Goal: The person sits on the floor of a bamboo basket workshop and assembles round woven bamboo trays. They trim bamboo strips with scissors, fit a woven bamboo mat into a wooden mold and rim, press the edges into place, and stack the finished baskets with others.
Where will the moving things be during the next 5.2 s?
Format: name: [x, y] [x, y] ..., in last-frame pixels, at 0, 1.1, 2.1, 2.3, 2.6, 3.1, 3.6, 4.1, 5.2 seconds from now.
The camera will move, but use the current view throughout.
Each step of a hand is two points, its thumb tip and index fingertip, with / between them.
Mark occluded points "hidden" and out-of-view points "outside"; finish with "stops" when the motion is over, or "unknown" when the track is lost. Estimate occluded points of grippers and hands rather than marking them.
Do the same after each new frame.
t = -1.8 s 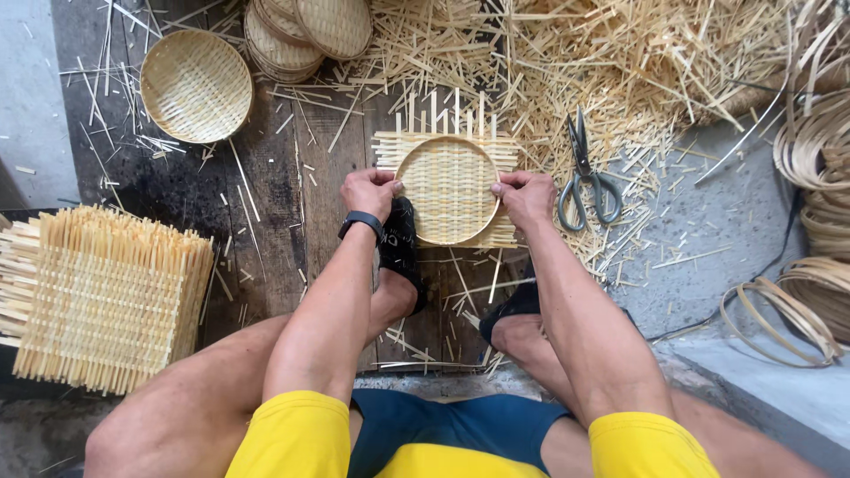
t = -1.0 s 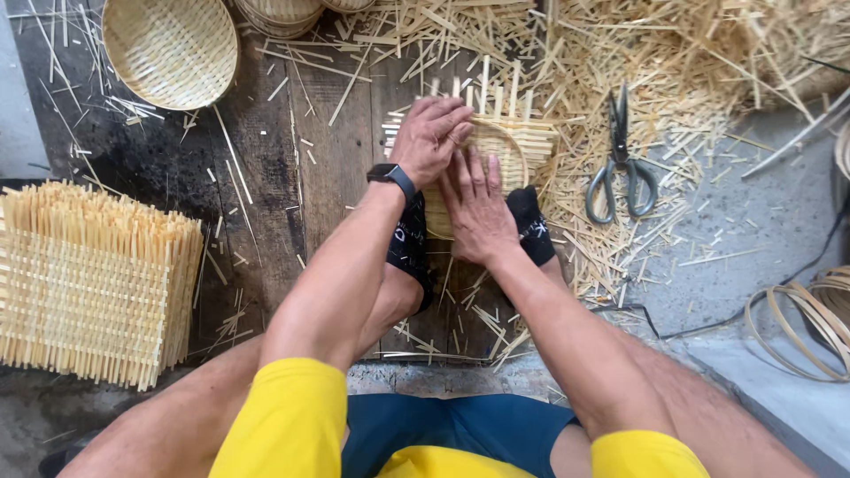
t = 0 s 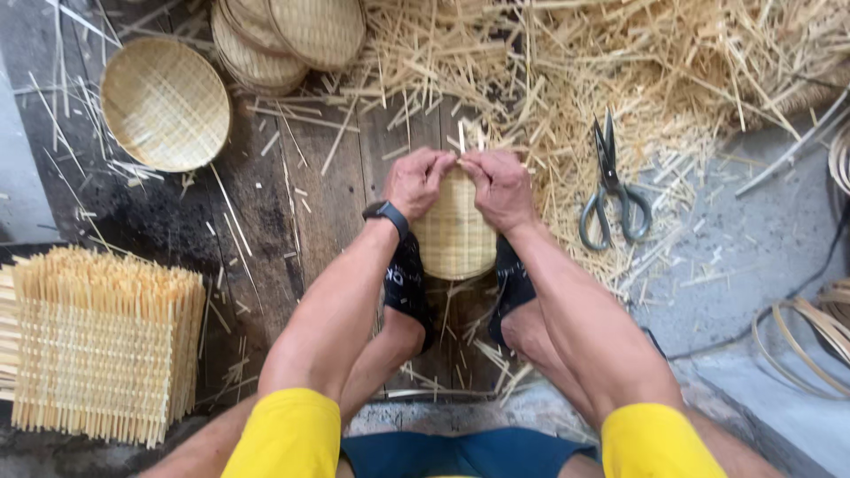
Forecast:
round woven bamboo tray (mat with rim): [456, 219] [449, 181] [459, 198] [452, 200] [456, 207] [454, 214] [457, 206] [456, 208] [462, 215]
large metal scissors: [611, 186] [611, 186] [542, 206] [534, 199] [527, 194] [533, 198] [539, 197] [542, 191] [528, 192]
round dark wooden mold with knob: hidden [448, 194] [461, 208] [453, 210] [458, 214] [456, 220] [458, 212] [459, 213] [464, 218]
left hand: [449, 161]/[450, 159] [438, 251]/[450, 244] [497, 244]/[466, 179] [481, 242]/[464, 180] [479, 254]/[480, 189] [468, 267]/[498, 205] [477, 245]/[476, 186] [467, 255]/[492, 201] [484, 251]/[486, 190]
right hand: [465, 170]/[467, 160] [597, 225]/[616, 209] [542, 227]/[575, 209] [557, 203]/[571, 201] [545, 206]/[567, 202] [559, 201]/[570, 198] [562, 207]/[573, 197] [561, 199]/[578, 192] [549, 204]/[569, 195]

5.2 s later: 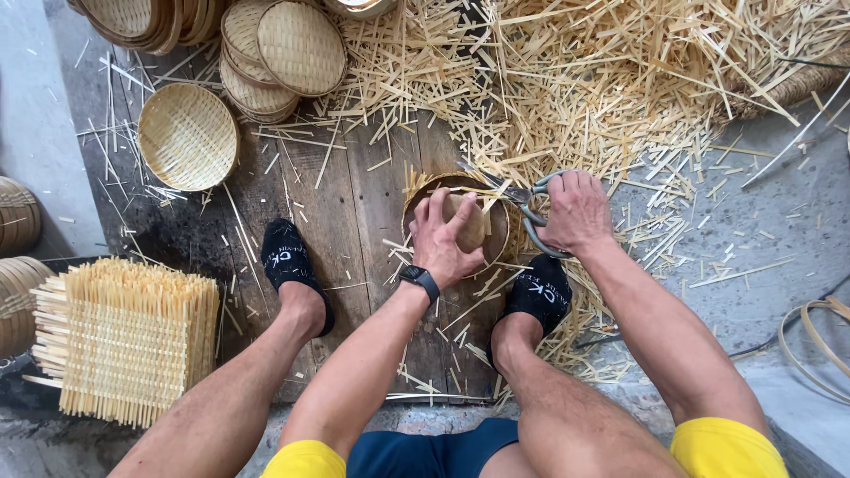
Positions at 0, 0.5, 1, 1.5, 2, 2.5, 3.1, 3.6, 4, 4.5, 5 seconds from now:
round woven bamboo tray (mat with rim): [456, 222] [449, 225] hidden hidden hidden [438, 222] [463, 240] [462, 238] [464, 241] [468, 217] [454, 221]
large metal scissors: [519, 197] [511, 195] [513, 192] [524, 190] [587, 267] [621, 106] [588, 171] stops
round dark wooden mold with knob: [457, 224] [451, 228] [444, 217] [445, 221] [439, 220] [436, 222] [463, 243] [462, 238] [465, 240] [468, 215] [461, 222]
left hand: [476, 255]/[473, 196] [458, 266]/[484, 209] [471, 248]/[456, 185] [465, 260]/[471, 196] [472, 232]/[424, 181] [421, 192]/[392, 169] [467, 185]/[456, 183] [423, 182]/[421, 180] [425, 223]/[415, 219] [440, 251]/[442, 249] [423, 240]/[424, 225]
right hand: [545, 208]/[565, 198] [542, 212]/[556, 198] [544, 203]/[558, 193] [540, 206]/[566, 207] [597, 289]/[603, 276] [595, 133]/[631, 152] [503, 224]/[509, 225] [588, 179]/[577, 189] [506, 243]/[507, 245] [504, 244]/[500, 248] [491, 249]/[521, 201]

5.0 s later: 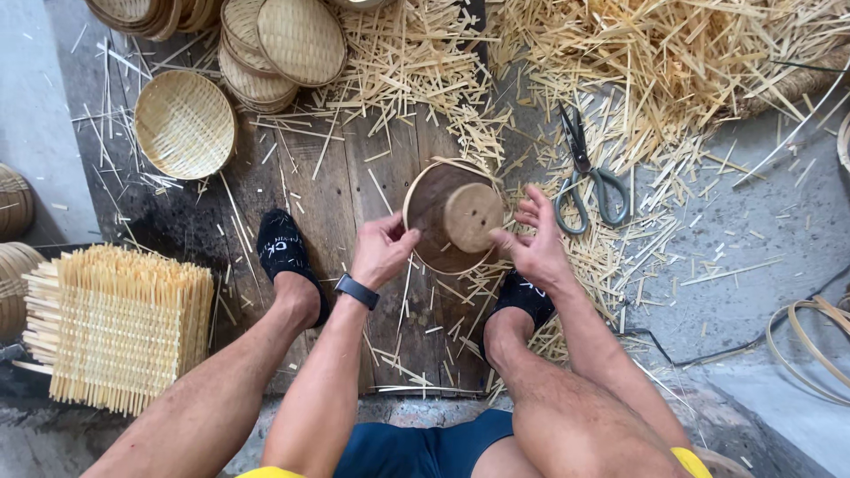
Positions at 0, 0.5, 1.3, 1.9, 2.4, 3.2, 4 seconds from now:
round woven bamboo tray (mat with rim): [450, 215] [446, 191] [399, 195] [177, 117] [193, 126] [182, 122] [182, 122]
round dark wooden mold with knob: [457, 216] [461, 211] [537, 219] [487, 215] [508, 227] [475, 196] [471, 187]
left hand: [419, 234]/[420, 219] [415, 191]/[424, 194] [454, 214]/[444, 193] [227, 163]/[230, 152] [239, 173]/[243, 162] [185, 295]/[143, 255] [198, 288]/[164, 284]
right hand: [486, 244]/[517, 198] [457, 235]/[494, 203] [558, 230]/[535, 214] [536, 212]/[505, 213] [563, 220]/[528, 227] [496, 223]/[489, 245] [509, 234]/[499, 246]

